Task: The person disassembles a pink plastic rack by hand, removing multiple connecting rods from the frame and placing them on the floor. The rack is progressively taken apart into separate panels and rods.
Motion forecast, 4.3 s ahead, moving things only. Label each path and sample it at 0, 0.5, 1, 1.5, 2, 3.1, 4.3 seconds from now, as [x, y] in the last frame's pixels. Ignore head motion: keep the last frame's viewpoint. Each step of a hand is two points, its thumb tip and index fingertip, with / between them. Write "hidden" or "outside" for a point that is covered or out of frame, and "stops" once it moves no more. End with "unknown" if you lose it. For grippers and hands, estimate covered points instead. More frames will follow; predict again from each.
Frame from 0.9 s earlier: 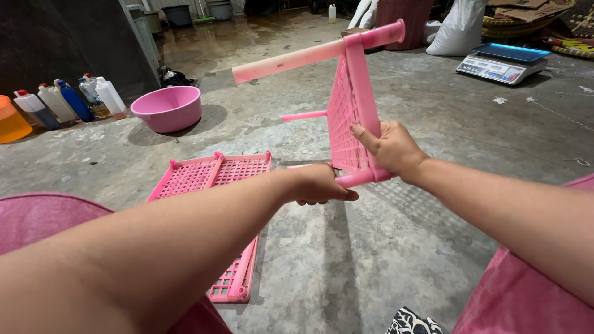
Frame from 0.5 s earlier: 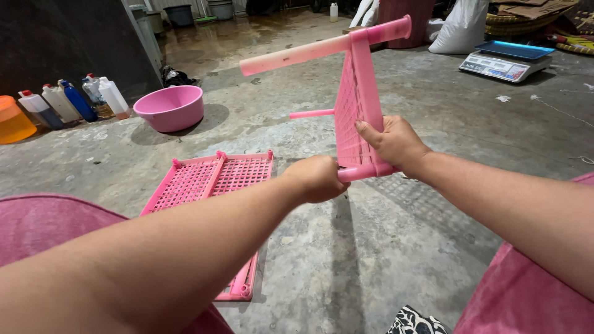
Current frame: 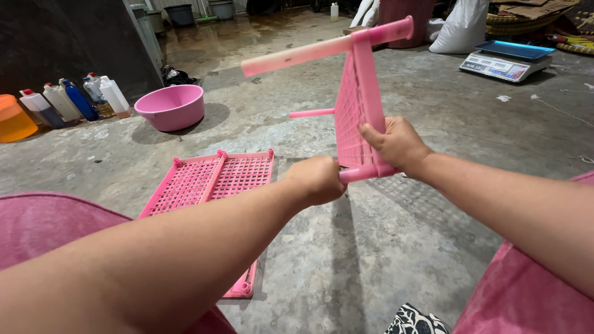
pink connecting rod: [339, 177] [338, 174] [338, 180] [337, 180] [336, 179] [331, 172] [231, 201]
left hand: [341, 182]/[334, 183] [340, 180]/[331, 183] [342, 196]/[328, 196] [338, 195]/[325, 196] [339, 196]/[327, 194] [327, 181]/[322, 182] [240, 210]/[213, 195]

